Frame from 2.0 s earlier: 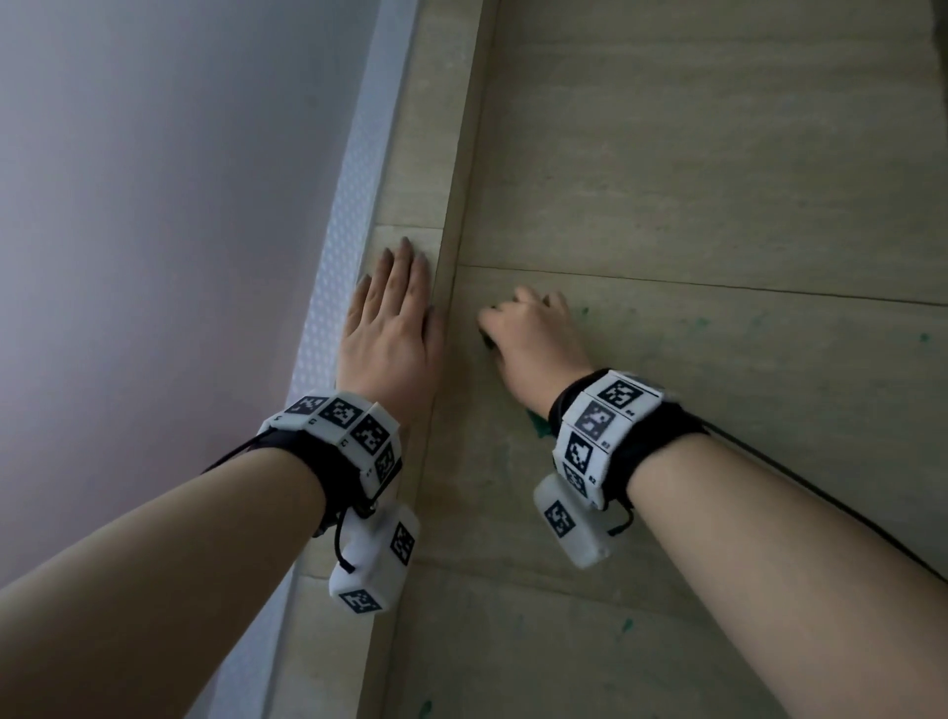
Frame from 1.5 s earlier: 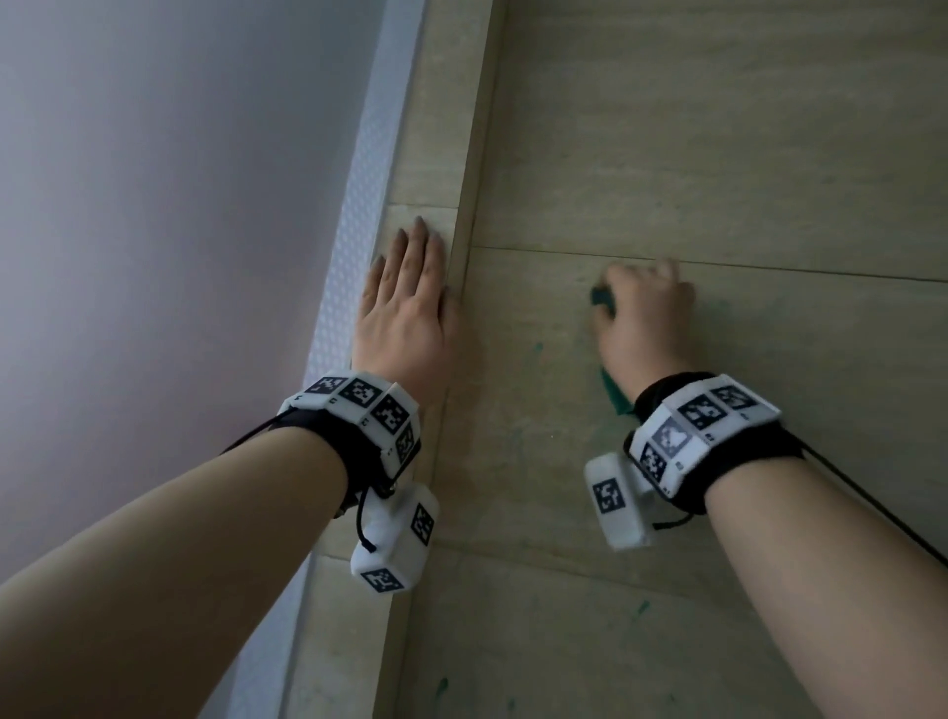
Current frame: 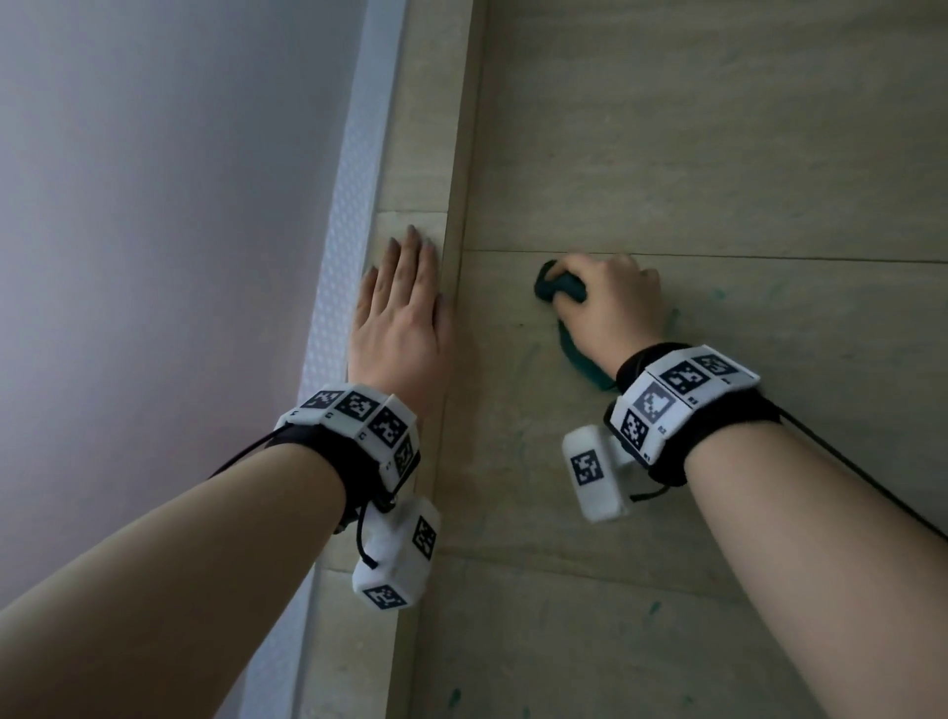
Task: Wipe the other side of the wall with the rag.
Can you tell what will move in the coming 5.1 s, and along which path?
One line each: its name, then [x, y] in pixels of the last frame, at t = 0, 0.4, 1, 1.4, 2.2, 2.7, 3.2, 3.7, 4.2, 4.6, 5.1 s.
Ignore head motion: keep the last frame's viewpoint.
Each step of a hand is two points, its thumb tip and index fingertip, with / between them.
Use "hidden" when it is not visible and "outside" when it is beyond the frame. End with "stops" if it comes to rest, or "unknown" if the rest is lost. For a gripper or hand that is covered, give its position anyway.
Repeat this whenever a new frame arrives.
teal rag: [561, 288] [538, 346] [567, 271] [471, 402] [461, 431] [558, 385] [545, 346] [547, 327] [554, 304] [575, 317] [537, 364]
right hand: [562, 284]/[548, 274] [533, 343]/[525, 338] [569, 265]/[559, 256] [484, 404]/[453, 397] [494, 437]/[460, 440] [562, 366]/[549, 336] [542, 323]/[545, 319] [575, 329]/[547, 297] [571, 314]/[561, 302] [596, 337]/[579, 316] [569, 378]/[548, 358]

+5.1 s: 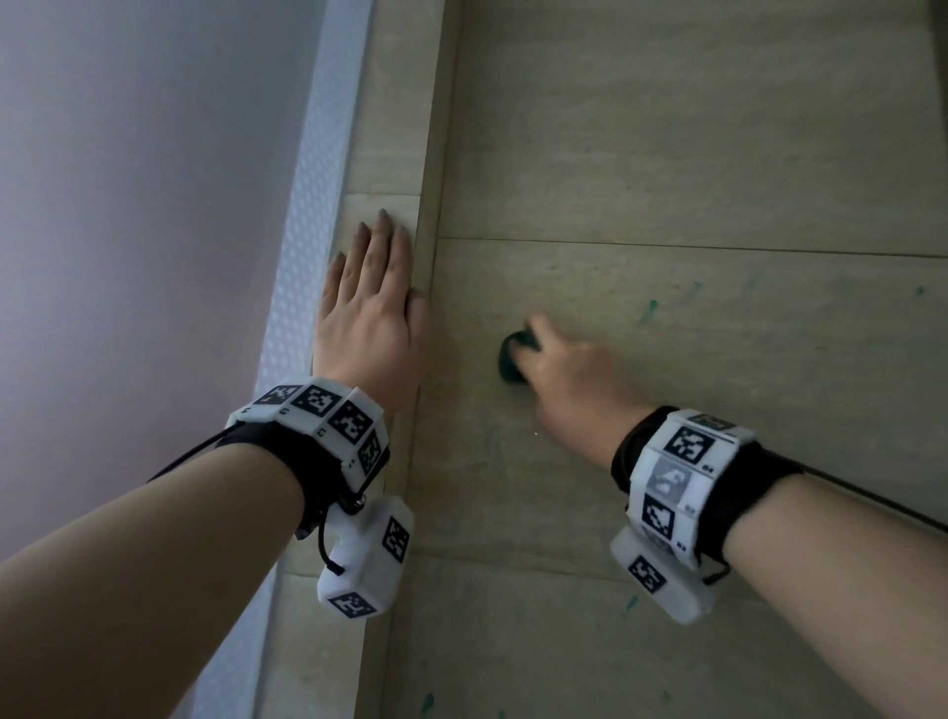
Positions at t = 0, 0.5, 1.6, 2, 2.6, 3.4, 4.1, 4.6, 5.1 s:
teal rag: [514, 356] [632, 243] [469, 414] [470, 458] [476, 501] [525, 404] [637, 367] [627, 299] [564, 395]
left hand: [411, 282]/[394, 216] [416, 284]/[398, 217] [410, 285]/[396, 220] [409, 281]/[396, 217] [408, 284]/[395, 219] [410, 283]/[397, 222] [526, 306]/[500, 239] [519, 308]/[504, 255] [514, 309]/[501, 256]
right hand: [547, 370]/[526, 351] [653, 259]/[660, 239] [499, 437]/[464, 407] [514, 513]/[477, 478] [540, 540]/[505, 518] [555, 430]/[520, 401] [662, 405]/[628, 371] [633, 302]/[615, 275] [593, 412]/[560, 405]

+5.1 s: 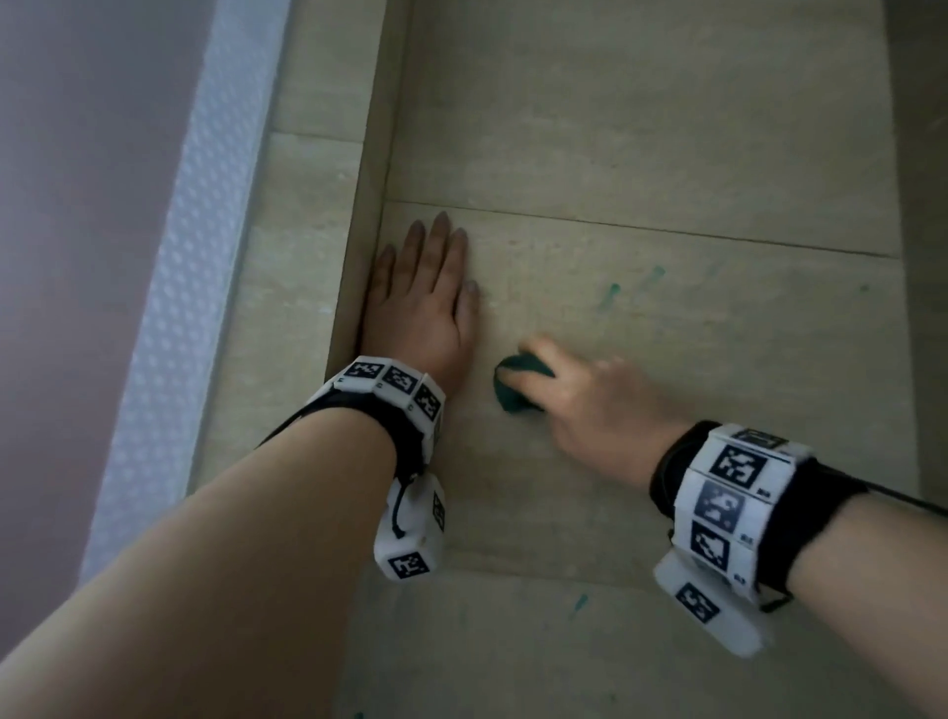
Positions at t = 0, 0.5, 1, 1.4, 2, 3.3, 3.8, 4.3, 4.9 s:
teal rag: [518, 381] [567, 327] [542, 401] [529, 443] [546, 314] [505, 234] [721, 247] [727, 248] [814, 267]
left hand: [468, 284]/[456, 226] [469, 282]/[457, 225] [467, 282]/[454, 226] [467, 284]/[454, 228] [468, 282]/[456, 226] [469, 282]/[457, 226] [470, 282]/[455, 229] [572, 250]/[574, 195] [574, 252]/[576, 195]
right hand: [548, 400]/[513, 391] [604, 346]/[571, 320] [577, 416]/[548, 398] [567, 445]/[528, 437] [574, 331]/[532, 305] [518, 245]/[512, 238] [751, 278]/[744, 247] [749, 272]/[738, 256] [825, 301]/[829, 290]

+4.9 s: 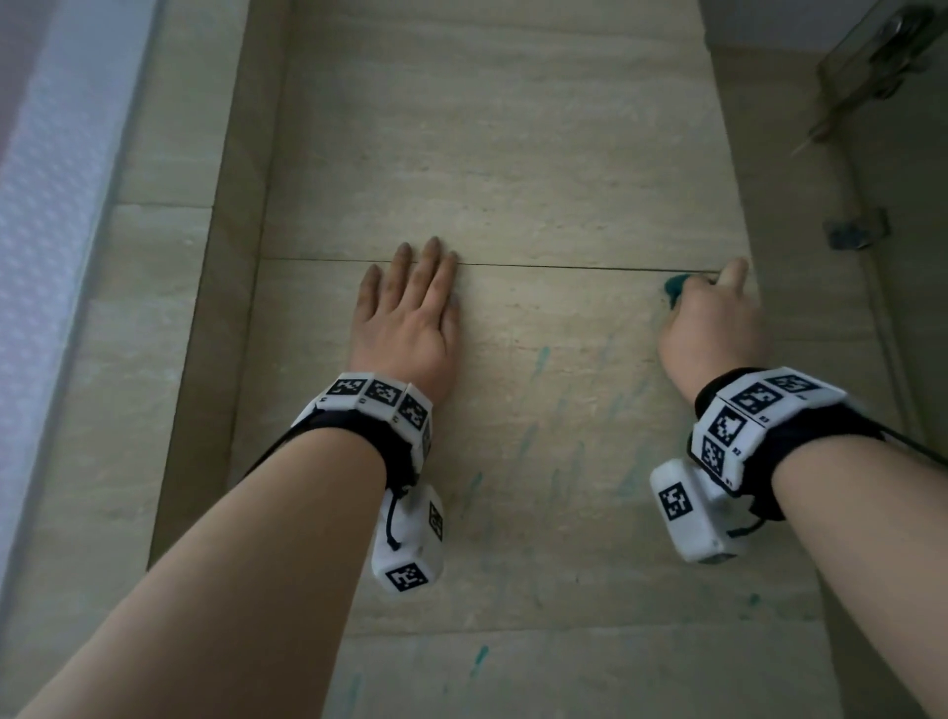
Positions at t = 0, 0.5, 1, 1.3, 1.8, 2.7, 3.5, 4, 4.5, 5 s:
teal rag: [678, 288] [678, 302] [676, 283] [750, 295] [722, 304] [535, 386] [590, 346] [656, 337] [644, 357] [626, 378]
right hand: [691, 318]/[696, 307] [701, 327]/[683, 303] [693, 307]/[675, 271] [761, 331]/[763, 322] [726, 329]/[739, 322] [562, 414]/[528, 391] [599, 370]/[592, 351] [670, 358]/[669, 340] [657, 374]/[646, 352] [636, 417]/[628, 387]

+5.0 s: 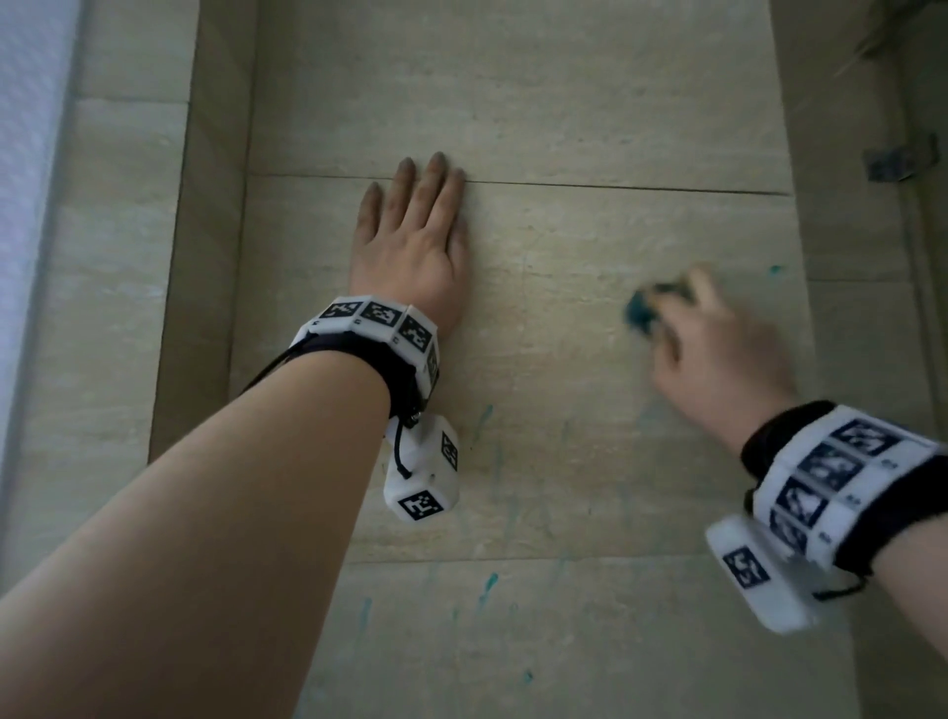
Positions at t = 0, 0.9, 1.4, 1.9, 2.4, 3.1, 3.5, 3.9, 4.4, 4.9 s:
teal rag: [646, 308] [630, 366] [768, 252] [758, 324] [765, 249] [778, 299] [736, 333] [675, 393] [627, 411] [623, 468]
left hand: [456, 213]/[454, 158] [589, 222]/[580, 160] [601, 226]/[585, 166] stops
right hand: [656, 349]/[648, 318] [662, 389]/[630, 353] [784, 271]/[774, 267] [772, 314]/[786, 326] [781, 242]/[793, 250] [795, 302]/[803, 301] [745, 355]/[752, 328] [694, 410]/[696, 380] [654, 420]/[643, 397] [655, 481]/[629, 458]

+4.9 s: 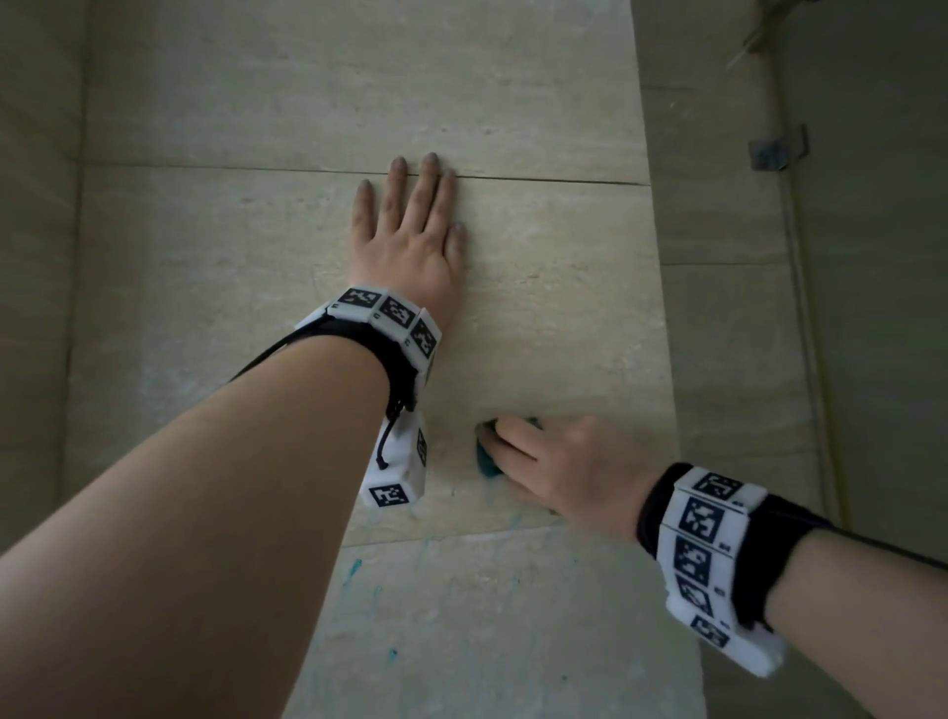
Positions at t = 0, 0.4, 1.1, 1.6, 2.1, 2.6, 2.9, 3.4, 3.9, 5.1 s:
teal rag: [490, 451] [572, 357] [609, 430] [620, 484] [474, 416] [388, 390] [361, 415] [384, 424] [475, 402] [294, 460]
left hand: [456, 220]/[443, 161] [457, 221]/[445, 161] [457, 221]/[445, 162] [461, 226]/[451, 171] [405, 337]/[425, 339] [319, 378]/[328, 361] [325, 372]/[314, 359] [379, 355]/[379, 383] [277, 377]/[248, 286] [241, 417]/[187, 296]
right hand: [517, 462]/[498, 441] [573, 362]/[579, 347] [610, 448]/[608, 413] [636, 537]/[638, 502] [465, 374]/[452, 361] [385, 336]/[343, 311] [364, 365]/[371, 338] [323, 408]/[384, 355] [443, 391]/[469, 336] [337, 474]/[326, 462]

